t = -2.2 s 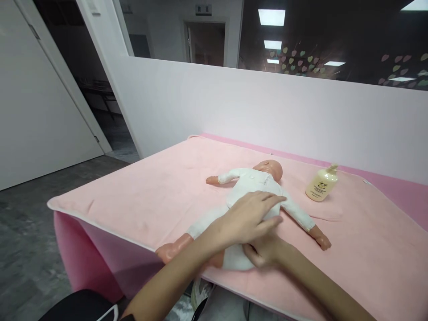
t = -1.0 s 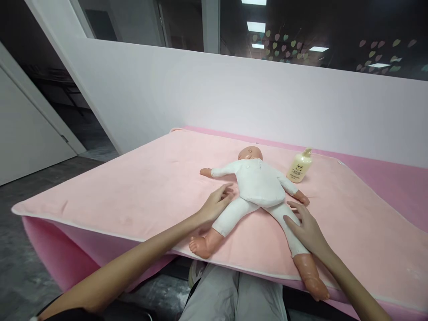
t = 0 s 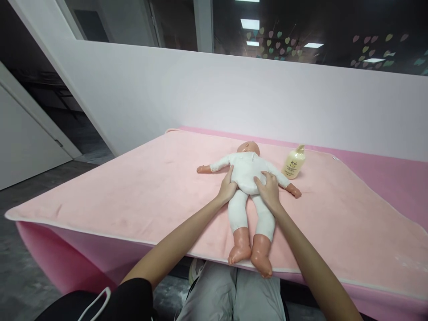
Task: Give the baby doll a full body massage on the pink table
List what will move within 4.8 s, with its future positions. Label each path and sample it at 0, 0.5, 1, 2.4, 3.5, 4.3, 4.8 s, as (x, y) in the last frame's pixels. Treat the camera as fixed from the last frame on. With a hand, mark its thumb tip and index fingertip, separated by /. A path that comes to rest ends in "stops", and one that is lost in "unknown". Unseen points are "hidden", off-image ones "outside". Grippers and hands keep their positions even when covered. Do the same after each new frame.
left hand: (236, 185)/(234, 164) (242, 189)/(251, 178) (247, 181)/(248, 181) (247, 180)/(248, 173) (244, 174)/(243, 184) (247, 173)/(247, 173) (249, 164)/(248, 162)
right hand: (257, 177)/(261, 172) (260, 180)/(266, 175) (261, 181)/(262, 175) (255, 184)/(252, 186) (254, 176)/(254, 175) (257, 170)/(257, 167) (258, 169)/(257, 170)

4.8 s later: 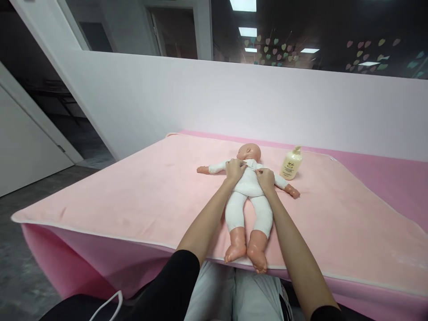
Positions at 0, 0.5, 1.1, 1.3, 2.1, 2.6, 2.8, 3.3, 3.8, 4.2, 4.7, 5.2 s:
left hand: (247, 165)/(247, 163) (238, 178)/(242, 172) (238, 178)/(242, 174) (238, 178)/(242, 174) (238, 178)/(242, 174) (235, 176)/(238, 177) (234, 176)/(233, 179) (242, 178)/(230, 190) (236, 174)/(229, 188) stops
right hand: (256, 170)/(255, 171) (264, 177)/(264, 174) (267, 179)/(265, 176) (267, 177)/(266, 174) (268, 181)/(265, 177) (267, 180)/(263, 178) (267, 180)/(264, 179) (271, 182)/(280, 188) (271, 185)/(282, 188) (272, 185)/(282, 188) (271, 182)/(282, 188) (283, 174)/(281, 186)

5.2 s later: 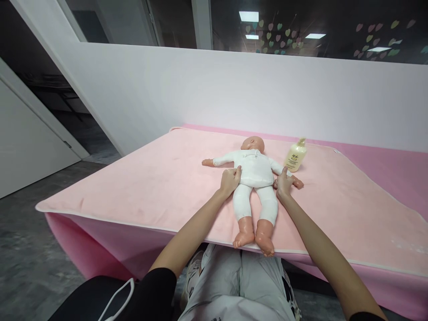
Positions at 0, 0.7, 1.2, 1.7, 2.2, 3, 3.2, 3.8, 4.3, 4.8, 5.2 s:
right hand: (287, 166)/(285, 178) (273, 170)/(283, 180) (278, 167)/(278, 181) (273, 170)/(277, 181) (273, 170)/(277, 181) (275, 169)/(275, 181) (276, 169)/(273, 180) (277, 168)/(273, 181) (274, 169)/(274, 182) stops

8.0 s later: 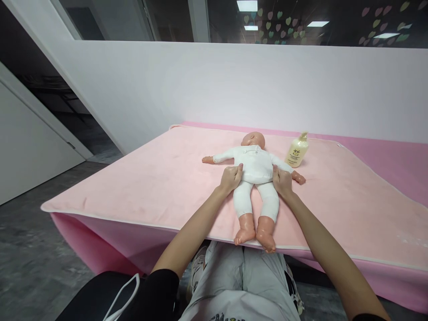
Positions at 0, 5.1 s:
baby doll with white cloth body: (257, 168) (277, 193)
right hand: (275, 166)/(274, 180) (282, 142)/(336, 118)

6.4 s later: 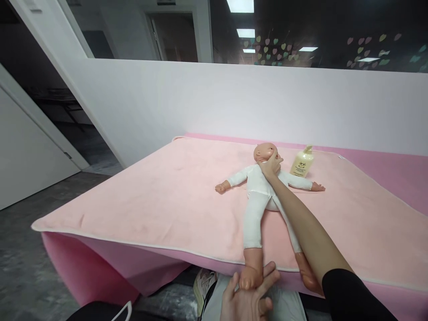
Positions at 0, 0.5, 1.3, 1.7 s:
baby doll with white cloth body: (261, 189) (261, 190) (267, 185) (271, 186)
left hand: (237, 271)/(269, 267) (244, 258)/(270, 262) (267, 260)/(264, 282) (263, 184)/(263, 189)
right hand: (261, 162)/(275, 150) (260, 169)/(270, 158) (282, 181)/(281, 177) (285, 181)/(289, 177)

